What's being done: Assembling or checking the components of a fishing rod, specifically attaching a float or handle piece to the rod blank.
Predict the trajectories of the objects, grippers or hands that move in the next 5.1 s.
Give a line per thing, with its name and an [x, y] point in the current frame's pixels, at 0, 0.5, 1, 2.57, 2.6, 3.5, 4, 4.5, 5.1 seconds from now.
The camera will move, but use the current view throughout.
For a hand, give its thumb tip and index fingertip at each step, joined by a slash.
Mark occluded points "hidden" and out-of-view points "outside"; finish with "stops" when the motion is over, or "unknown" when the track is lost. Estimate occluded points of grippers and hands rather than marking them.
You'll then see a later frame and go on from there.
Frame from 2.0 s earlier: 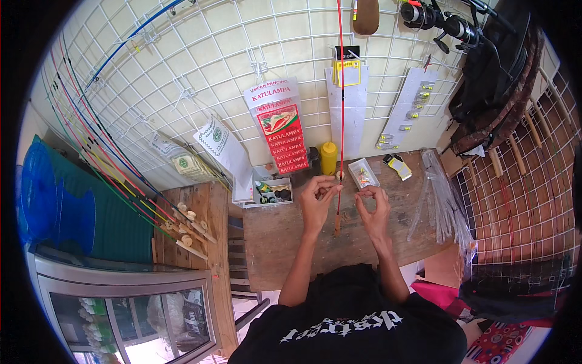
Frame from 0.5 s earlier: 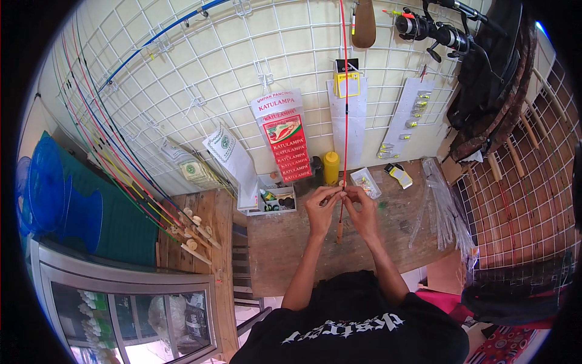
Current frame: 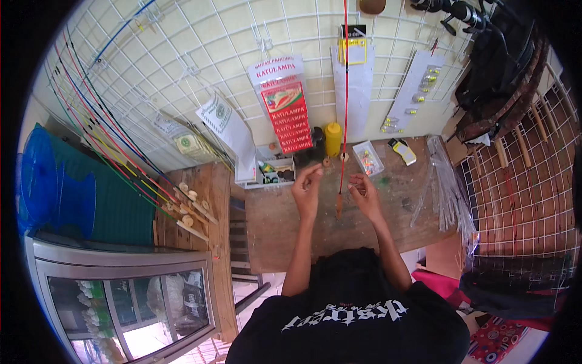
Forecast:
red fishing rod with wooden handle: [346, 69] [346, 69] [346, 69] [346, 69] [346, 69] [346, 69] [346, 69] [342, 83] [366, 84]
small round wooden spool: [306, 184] [317, 216] [304, 233] stops
left hand: [320, 173]/[319, 167] [325, 213]/[322, 207] [348, 214]/[344, 204] [290, 221]/[291, 223] [291, 221]/[292, 223] [299, 220]/[298, 219] [342, 168]/[342, 157] [348, 177]/[350, 171] [352, 181]/[353, 173]
right hand: [350, 186]/[353, 177] [355, 206]/[357, 205] [360, 214]/[359, 215] [403, 193]/[407, 196] [404, 193]/[408, 195] [375, 200]/[377, 194] [371, 200]/[374, 196] [352, 183]/[356, 180] [355, 178]/[357, 176]

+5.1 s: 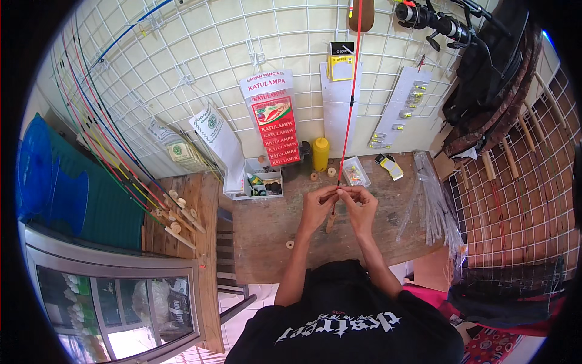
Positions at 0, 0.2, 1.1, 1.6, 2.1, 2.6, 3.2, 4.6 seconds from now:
red fishing rod with wooden handle: [352, 100] [354, 102] [353, 100] [352, 101] [358, 100] [356, 102] [358, 104] [379, 108]
right hand: [340, 192]/[343, 189] [341, 191]/[344, 188] [339, 191]/[342, 189] [341, 187]/[344, 182] [342, 184]/[342, 180] [346, 166]/[347, 162] [356, 122]/[358, 115] [379, 113]/[379, 108]

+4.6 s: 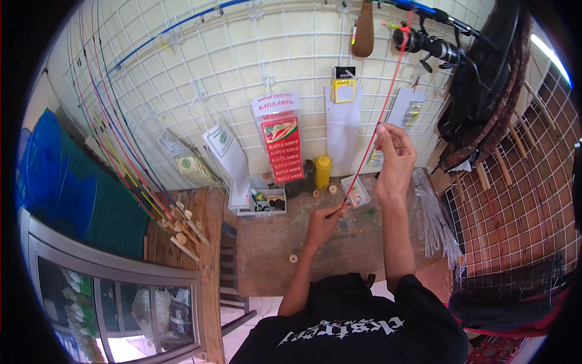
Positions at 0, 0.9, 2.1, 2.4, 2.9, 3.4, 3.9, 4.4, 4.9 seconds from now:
red fishing rod with wooden handle: [378, 126] [359, 206] [335, 224] [330, 228] [346, 225] [375, 214] [382, 212] stops
left hand: [342, 210]/[343, 201] [279, 243]/[286, 230] [254, 259]/[261, 246] [252, 259]/[257, 249] [257, 257]/[261, 240] [372, 219]/[371, 210] [369, 219]/[368, 216] stops
right hand: [379, 130]/[378, 126] [381, 199]/[376, 197] [362, 216]/[360, 214] [374, 212]/[372, 210] [385, 213]/[383, 211] [380, 216]/[377, 214] [393, 211]/[392, 209] [394, 210]/[392, 208] [398, 209]/[398, 205]

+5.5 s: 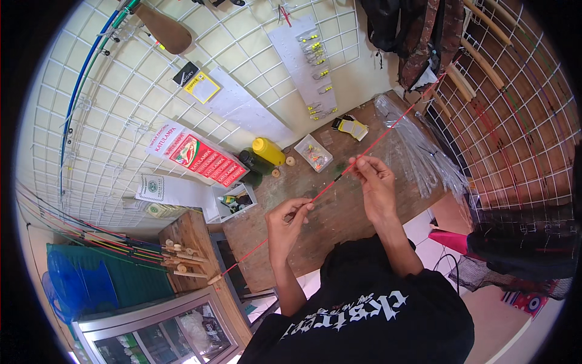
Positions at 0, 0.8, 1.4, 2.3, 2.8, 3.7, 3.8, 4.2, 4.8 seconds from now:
red fishing rod with wooden handle: [327, 187] [322, 211] [310, 221] [320, 207] [332, 197] [342, 190] [340, 193] [344, 188] [361, 180]
left hand: [309, 206]/[308, 201] [304, 235]/[297, 230] [286, 240]/[281, 239] [305, 224]/[295, 209] [328, 206]/[326, 199] [327, 203]/[326, 197] [331, 199]/[330, 192] [354, 184]/[353, 178] [359, 186]/[357, 180]
right hand: [360, 162]/[358, 157] [400, 154]/[397, 153] [401, 160]/[398, 157] [349, 188]/[347, 187] [344, 194]/[343, 191] [368, 177]/[365, 174] [367, 178]/[364, 174] [367, 179]/[365, 175] [380, 174]/[385, 166]

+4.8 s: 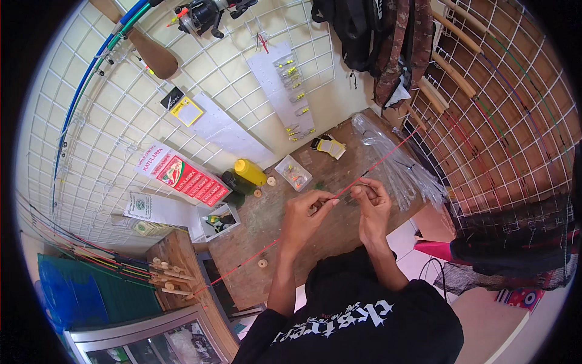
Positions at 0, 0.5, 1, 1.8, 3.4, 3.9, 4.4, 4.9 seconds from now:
right hand: [355, 190]/[359, 182] [363, 184]/[371, 178] [358, 190]/[365, 183] [349, 198]/[349, 194] [359, 188]/[360, 185] [363, 186]/[363, 183] [365, 187]/[366, 182] [367, 187]/[369, 185]

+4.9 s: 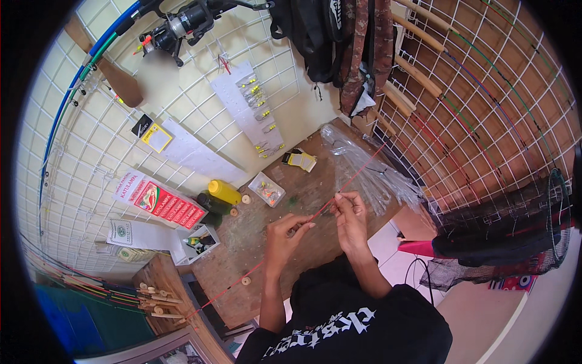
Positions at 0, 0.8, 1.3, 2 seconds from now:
red fishing rod with wooden handle: [317, 214] [322, 221] [318, 227] [311, 227]
left hand: [311, 225]/[310, 217] [318, 232]/[317, 223] [312, 237]/[311, 229] [307, 237]/[305, 230]
right hand: [339, 198]/[340, 196] [349, 203]/[349, 203] [350, 209]/[348, 208] [363, 188]/[357, 186]

